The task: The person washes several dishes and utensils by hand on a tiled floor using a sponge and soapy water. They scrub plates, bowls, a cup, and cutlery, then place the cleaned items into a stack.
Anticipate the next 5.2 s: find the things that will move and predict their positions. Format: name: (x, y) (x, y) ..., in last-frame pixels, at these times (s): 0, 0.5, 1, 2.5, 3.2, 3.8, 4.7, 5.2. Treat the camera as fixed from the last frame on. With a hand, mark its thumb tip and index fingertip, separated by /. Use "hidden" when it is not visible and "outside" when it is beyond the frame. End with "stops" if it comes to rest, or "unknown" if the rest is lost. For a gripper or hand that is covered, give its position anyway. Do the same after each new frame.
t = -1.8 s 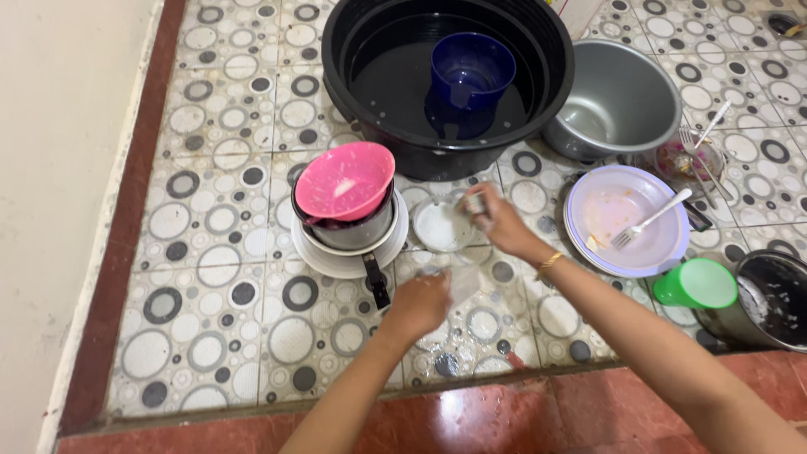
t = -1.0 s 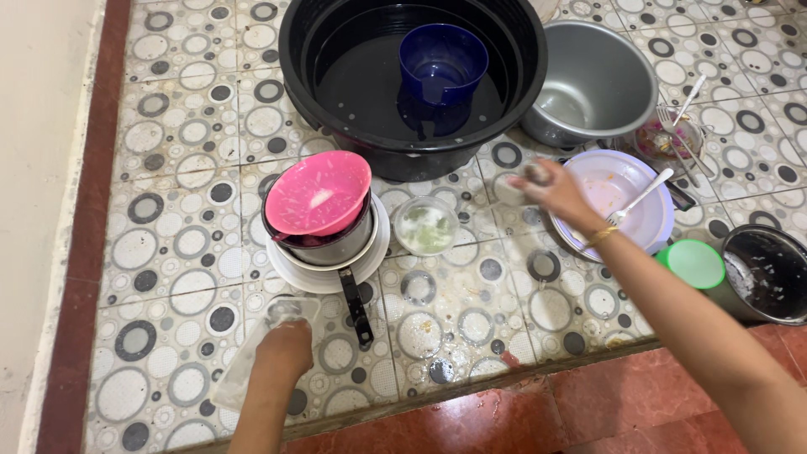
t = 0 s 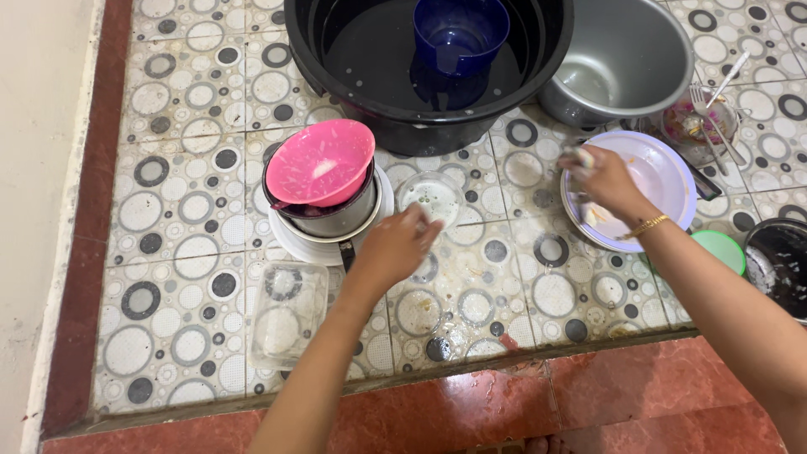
multicolored striped sponge: (577, 161) (506, 151) (500, 145) (476, 169) (552, 199) (598, 233) (529, 271) (455, 212)
metal fork: (580, 189) (496, 147) (483, 198) (478, 178) (437, 257) (415, 257) hidden hidden
translucent plastic plate: (633, 187) (633, 187) (633, 187) (633, 187) (633, 187) (627, 189) (546, 181) (516, 109)
left hand: (440, 224)/(421, 229) (485, 160)/(482, 151) (487, 166)/(497, 151) (466, 158)/(487, 169) (429, 261)/(431, 255) (406, 264)/(404, 257) (495, 182)/(510, 187) (441, 122)/(451, 103)
right hand: (566, 169)/(562, 166) (494, 153)/(488, 153) (489, 137)/(506, 134) (474, 176)/(493, 172) (528, 204)/(550, 188) (603, 248)/(601, 227) (538, 269)/(524, 248) (457, 224)/(460, 197)

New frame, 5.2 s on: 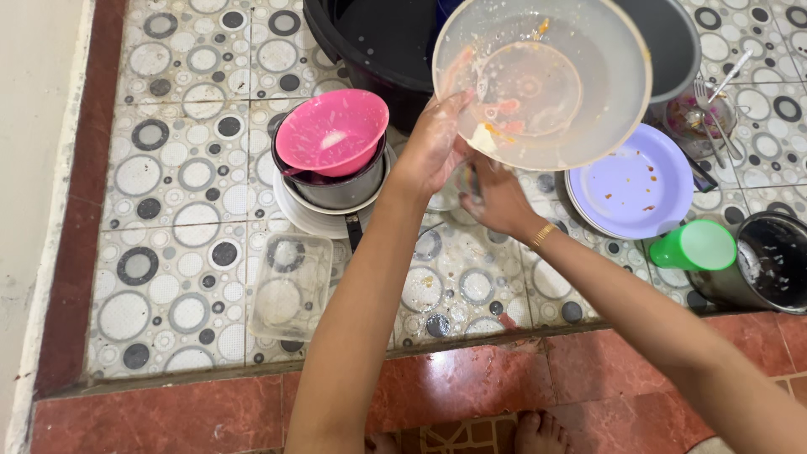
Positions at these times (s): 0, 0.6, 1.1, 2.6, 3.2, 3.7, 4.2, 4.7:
multicolored striped sponge: (468, 184) (551, 148) (652, 104) (508, 201) (517, 131) (511, 82) (492, 83) (464, 106)
translucent plastic plate: (542, 78) (518, 76) (512, 106) (515, 135) (517, 141) (528, 146) (536, 141) (520, 132)
left hand: (469, 86)/(478, 69) (440, 87)/(452, 62) (440, 109)/(451, 85) (444, 139)/(460, 130) (449, 136)/(461, 117) (452, 140)/(471, 127) (458, 128)/(470, 122) (445, 128)/(447, 121)
right hand: (470, 197)/(474, 169) (449, 188)/(441, 159) (690, 50)/(662, 88) (510, 213)/(500, 203) (523, 146)/(516, 119) (481, 131)/(498, 66) (486, 124)/(481, 142) (475, 145)/(458, 100)

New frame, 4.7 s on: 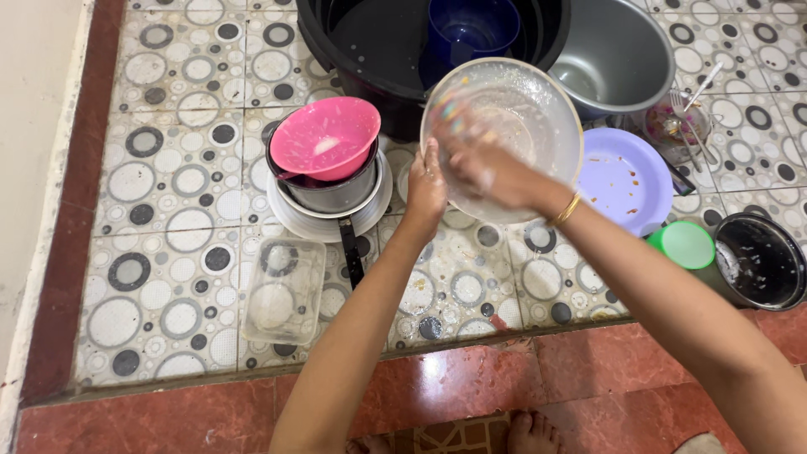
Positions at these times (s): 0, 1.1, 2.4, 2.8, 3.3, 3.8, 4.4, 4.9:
multicolored striped sponge: (449, 116) (483, 83) (472, 102) (511, 141) (466, 103) (501, 172) (569, 110) (528, 67)
translucent plastic plate: (502, 140) (495, 144) (490, 133) (476, 139) (491, 143) (480, 144) (473, 135) (467, 144)
left hand: (432, 137)/(434, 131) (440, 154)/(438, 138) (424, 136)/(431, 123) (416, 139)/(420, 127) (419, 143)/(435, 126) (419, 120)/(430, 134) (399, 111)/(426, 134) (402, 113)/(439, 134)
right hand: (460, 152)/(443, 110) (470, 132)/(469, 85) (458, 159)/(455, 109) (500, 178)/(499, 128) (462, 154)/(454, 102) (516, 205)/(498, 175) (585, 71)/(567, 114) (502, 106)/(498, 73)

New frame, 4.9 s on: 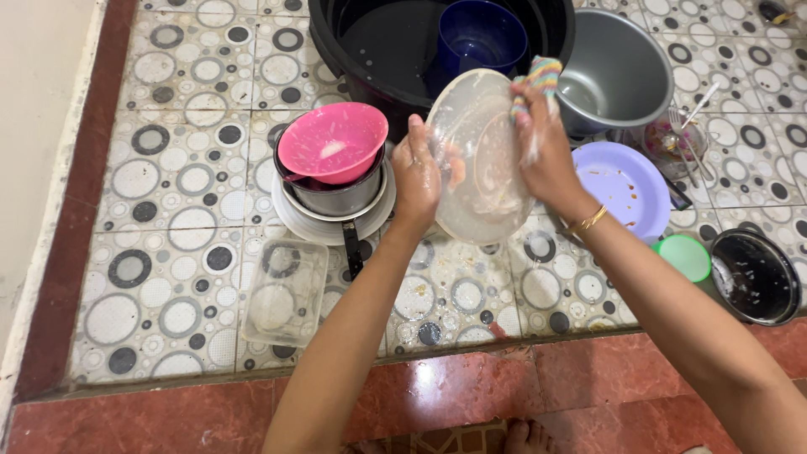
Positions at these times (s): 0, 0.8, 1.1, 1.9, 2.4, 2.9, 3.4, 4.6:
multicolored striped sponge: (540, 83) (520, 139) (576, 126) (568, 194) (592, 227) (605, 226) (571, 226) (505, 141)
translucent plastic plate: (480, 156) (500, 93) (489, 143) (505, 201) (508, 213) stops
lavender plastic plate: (614, 194) (614, 194) (614, 194) (614, 194) (620, 193) (621, 194) (564, 186) (523, 170)
left hand: (413, 123)/(449, 145) (470, 123)/(475, 125) (534, 210)/(520, 192) (433, 247)/(443, 240) (435, 248)/(446, 239) (441, 247)/(456, 233) (530, 190)/(501, 190) (477, 201)/(468, 187)
right hand: (513, 121)/(510, 88) (505, 165)/(508, 124) (543, 144)/(536, 123) (556, 189)/(559, 203) (582, 247)/(593, 234) (604, 240)/(601, 216) (568, 237)/(565, 209) (506, 110)/(504, 140)

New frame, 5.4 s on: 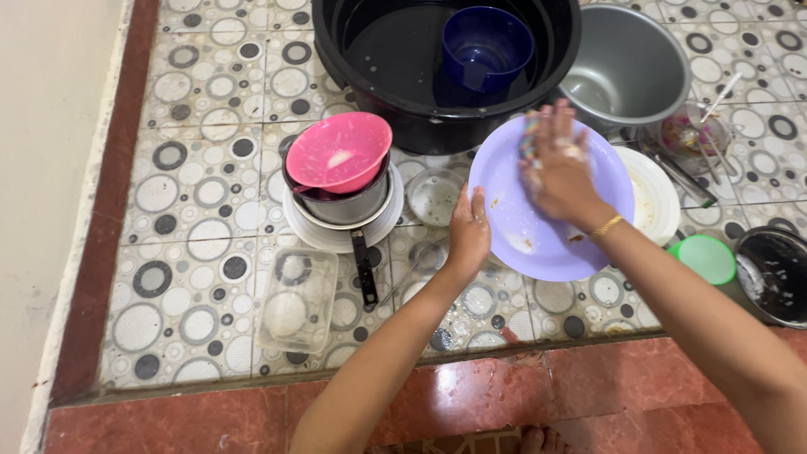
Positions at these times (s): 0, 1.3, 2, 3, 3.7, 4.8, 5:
multicolored striped sponge: (532, 141) (568, 158) (569, 139) (537, 211) (523, 233) (530, 231) (568, 202)
lavender plastic plate: (551, 197) (535, 187) (540, 185) (539, 156) (528, 167) (525, 172) (524, 183)
left hand: (478, 190)/(482, 182) (473, 184)/(473, 169) (478, 180)/(479, 165) (477, 166)/(475, 147) (452, 168)/(455, 153) (440, 163)/(447, 155) (447, 169)/(452, 163)
right hand: (516, 164)/(538, 109) (571, 167)/(569, 151) (568, 146)/(576, 129) (550, 223)/(541, 200) (527, 249)/(505, 227) (544, 249)/(509, 231) (585, 219)/(559, 194)

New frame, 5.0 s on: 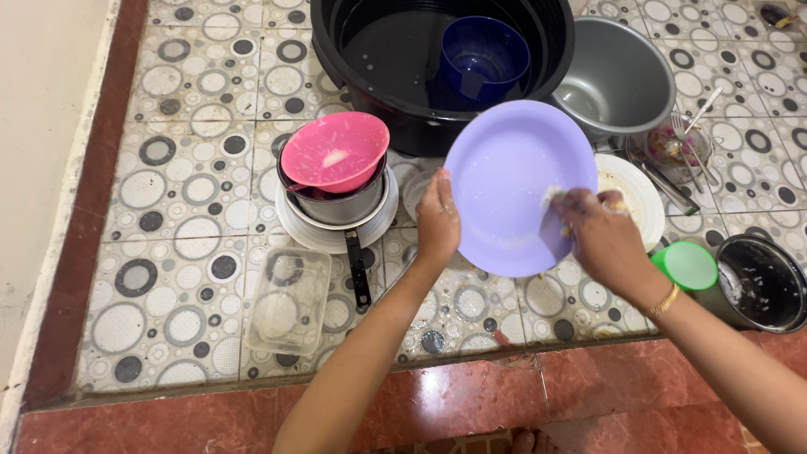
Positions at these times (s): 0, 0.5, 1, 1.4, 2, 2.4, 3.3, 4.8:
multicolored striped sponge: (560, 209) (475, 192) (525, 165) (545, 262) (589, 192) (539, 141) (501, 218) (610, 218)
lavender plastic plate: (520, 189) (544, 197) (519, 195) (509, 216) (518, 200) (517, 207) (525, 181) (524, 226)
left hand: (444, 172)/(448, 167) (456, 180)/(467, 180) (445, 177)/(453, 176) (453, 168)/(457, 178) (464, 167)/(477, 184) (474, 169)/(488, 181) (444, 167)/(473, 166) (504, 274)/(520, 267)
right hand: (576, 226)/(552, 201) (480, 232)/(466, 177) (517, 188)/(518, 138) (535, 279)/(525, 261) (596, 166)/(581, 192) (526, 162)/(531, 137) (501, 238)/(493, 187) (588, 217)/(602, 224)

